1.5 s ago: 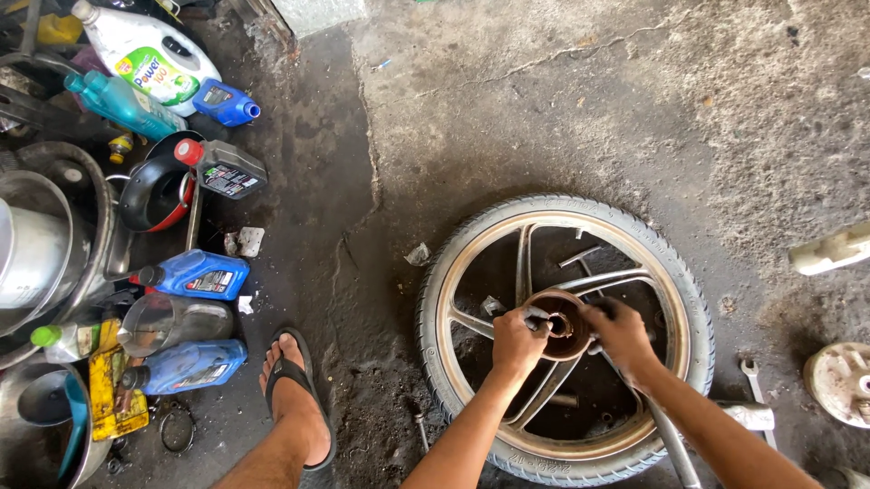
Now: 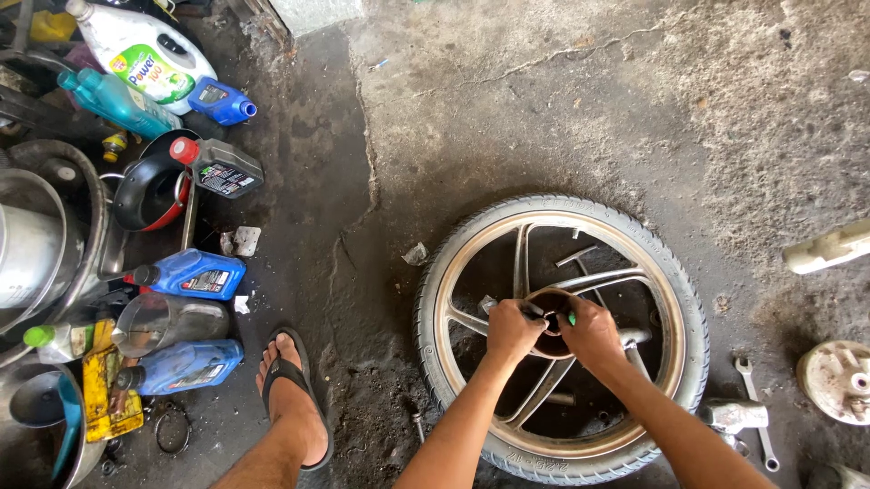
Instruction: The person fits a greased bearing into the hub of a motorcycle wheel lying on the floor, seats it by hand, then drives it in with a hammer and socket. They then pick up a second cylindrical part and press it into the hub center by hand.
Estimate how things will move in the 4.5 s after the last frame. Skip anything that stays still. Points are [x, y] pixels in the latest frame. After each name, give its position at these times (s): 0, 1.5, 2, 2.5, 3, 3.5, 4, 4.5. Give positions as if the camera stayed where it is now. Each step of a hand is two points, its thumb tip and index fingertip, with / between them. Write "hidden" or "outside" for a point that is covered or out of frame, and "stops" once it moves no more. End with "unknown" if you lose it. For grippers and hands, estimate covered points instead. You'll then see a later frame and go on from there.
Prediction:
green-sealed bearing: [571, 319] [556, 329] stops
metal hammer with cylindrical head: [642, 369] [642, 369] [642, 369] [642, 369] [642, 369] [640, 410] [644, 372] [614, 350]
left hand: [545, 324]/[539, 315] [542, 327]/[537, 319] [538, 325]/[535, 318] [543, 333]/[538, 319] [543, 335]/[539, 319] [555, 345]/[550, 313] stops
right hand: [561, 317]/[564, 300] [559, 345]/[551, 315] [554, 338]/[550, 313] [560, 342]/[549, 311] [559, 344]/[547, 310] [602, 329]/[626, 301] [628, 367]/[652, 365] [604, 340]/[610, 318]

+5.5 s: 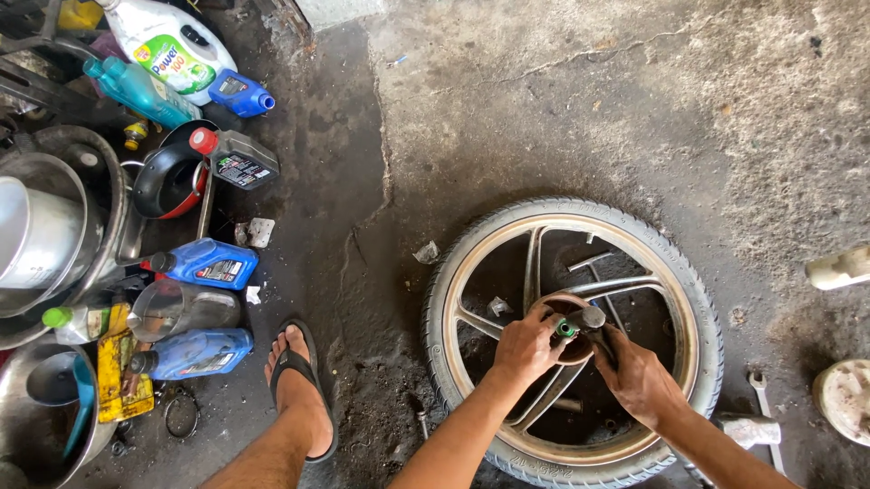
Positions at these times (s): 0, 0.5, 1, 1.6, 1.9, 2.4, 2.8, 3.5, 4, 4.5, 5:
metal hammer with cylindrical head: [609, 353] [608, 358] [609, 361] [605, 365] [599, 361] [603, 365] [599, 370] [600, 366] stops
left hand: [571, 344]/[561, 318] [566, 343]/[561, 317] [563, 343]/[561, 317] [560, 346]/[561, 319] [557, 347]/[558, 314] [556, 346]/[551, 293] stops
right hand: [599, 352]/[603, 333] [601, 358]/[600, 328] [599, 359]/[601, 326] [594, 360]/[595, 333] [591, 362]/[590, 337] [594, 358]/[588, 327] [594, 370]/[587, 335] [598, 369]/[595, 327] [589, 365]/[590, 328] stops

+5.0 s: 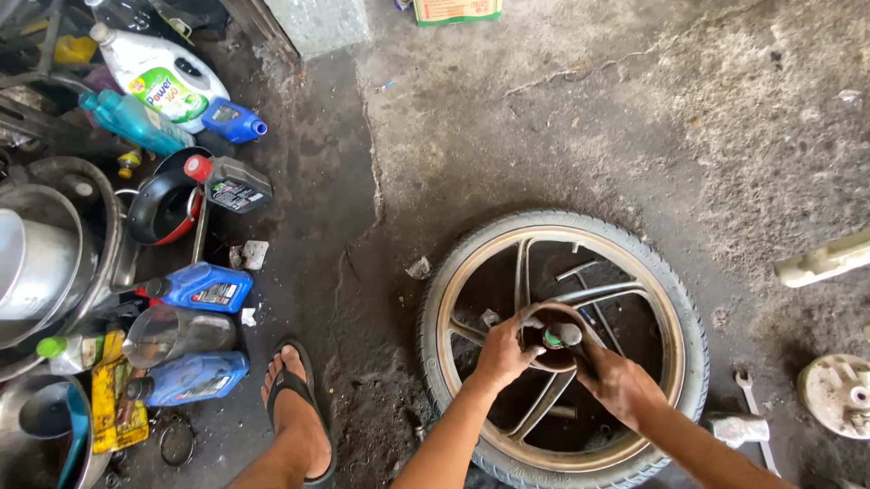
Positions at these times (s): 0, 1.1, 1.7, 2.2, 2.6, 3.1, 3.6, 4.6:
metal hammer with cylindrical head: [589, 367] [582, 367] [635, 359] outside outside outside [684, 430] [694, 438]
steel socket: [563, 412] [563, 412] [563, 412] [585, 415] [605, 417] [618, 417] [654, 437] [554, 324]
left hand: [544, 353]/[538, 303] [543, 355]/[537, 308] [545, 356]/[541, 311] [576, 420]/[575, 416] [603, 425]/[603, 407] [632, 427]/[620, 412] [668, 458]/[655, 425] [568, 339]/[561, 329]
right hand: [581, 368]/[582, 335] [576, 371]/[576, 336] [616, 368]/[622, 340] [793, 481]/[805, 488] outside [785, 485]/[790, 488] [652, 431]/[666, 406] [669, 422]/[674, 428]

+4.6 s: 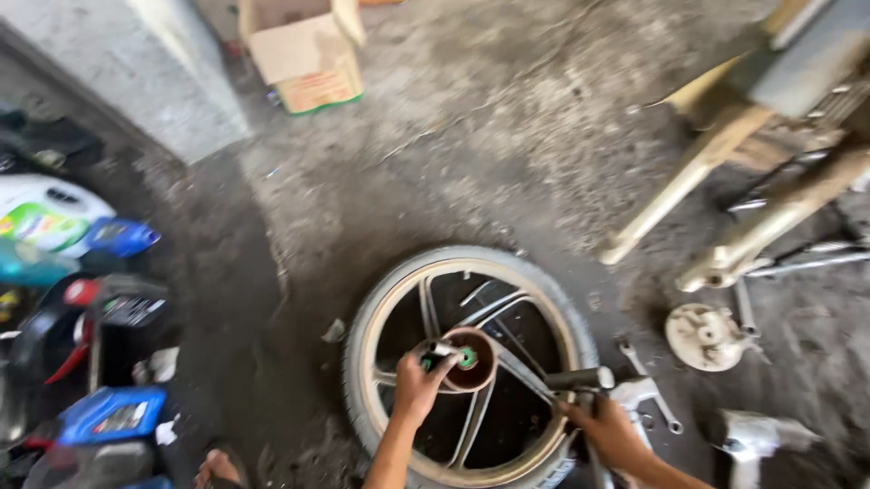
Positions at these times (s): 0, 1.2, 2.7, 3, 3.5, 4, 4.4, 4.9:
metal hammer with cylindrical head: [587, 414] [543, 406] [522, 376] [514, 366] [506, 371] [546, 400] [512, 399] [483, 391]
steel socket: [442, 350] [455, 364] [454, 362] [453, 360] [453, 361] [441, 359] [404, 363] [401, 371]
left hand: [457, 360]/[451, 353] [460, 371]/[458, 349] [455, 369]/[452, 349] [456, 366]/[453, 349] [455, 367]/[452, 351] [447, 368]/[437, 357] [405, 366]/[402, 369] [402, 375]/[396, 380]
right hand: [564, 408]/[573, 412] [535, 424]/[547, 404] [515, 395]/[533, 369] [507, 385]/[521, 351] [494, 387]/[502, 371] [547, 430]/[559, 411] [510, 415]/[526, 400] [481, 404]/[492, 396]

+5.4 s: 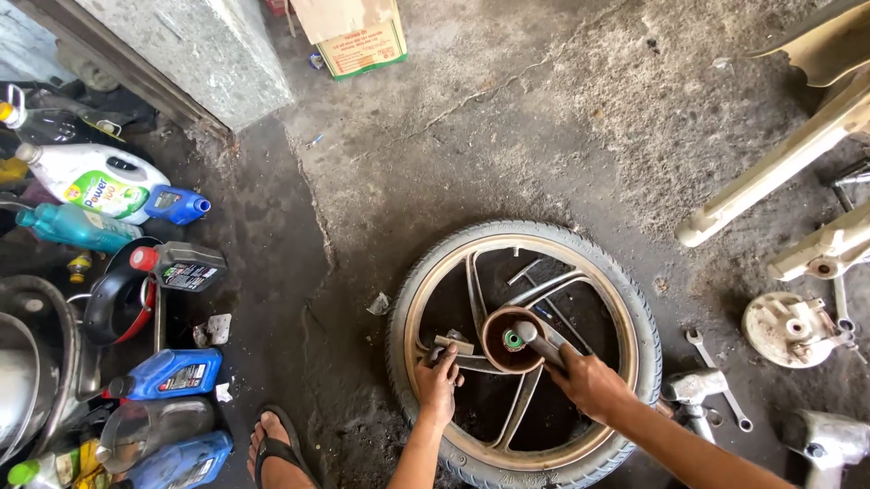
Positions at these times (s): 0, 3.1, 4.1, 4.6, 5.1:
motorcycle wheel: [523, 355] [523, 355] [523, 355] [539, 366] [527, 358]
metal hammer with cylindrical head: [551, 353] [594, 428] [746, 429] [801, 447] [801, 447]
steel socket: [454, 345] hidden [477, 468] [434, 427] [323, 324]
right hand: [551, 368]/[560, 362] outside outside/[620, 467] [591, 474]/[577, 455] unknown

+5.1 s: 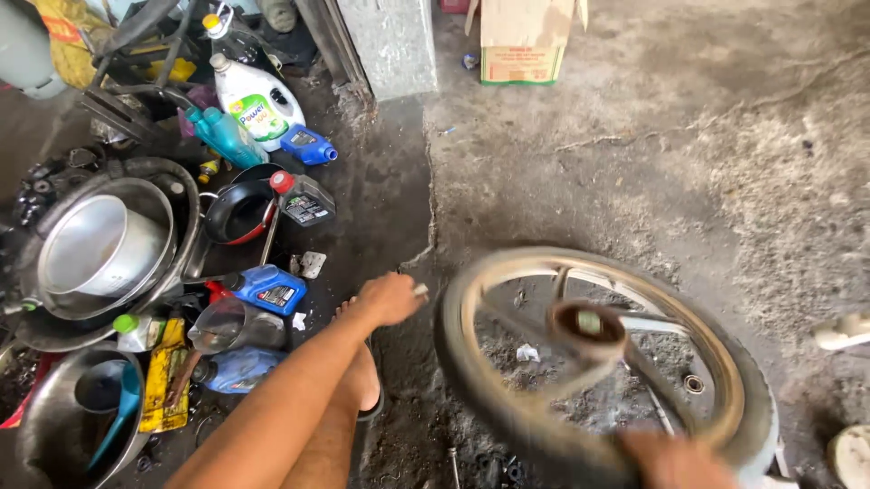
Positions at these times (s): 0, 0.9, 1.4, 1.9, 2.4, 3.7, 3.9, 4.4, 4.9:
motorcycle wheel: [605, 393] [594, 364] [579, 377] [598, 390] [586, 390] stops
steel socket: [419, 291] [445, 283] [518, 385] [533, 412] [534, 421] [530, 427] [522, 423] [622, 418] [598, 395]
rusty cylindrical spacer: hidden hidden hidden hidden hidden outside outside [669, 472] [662, 469]
left hand: [429, 299]/[409, 299] [461, 283]/[449, 293] [531, 391]/[500, 388] [548, 432]/[526, 400] [550, 441]/[525, 404] [545, 448]/[521, 414] [532, 440]/[514, 407] [665, 455]/[646, 443] [639, 422]/[616, 423]

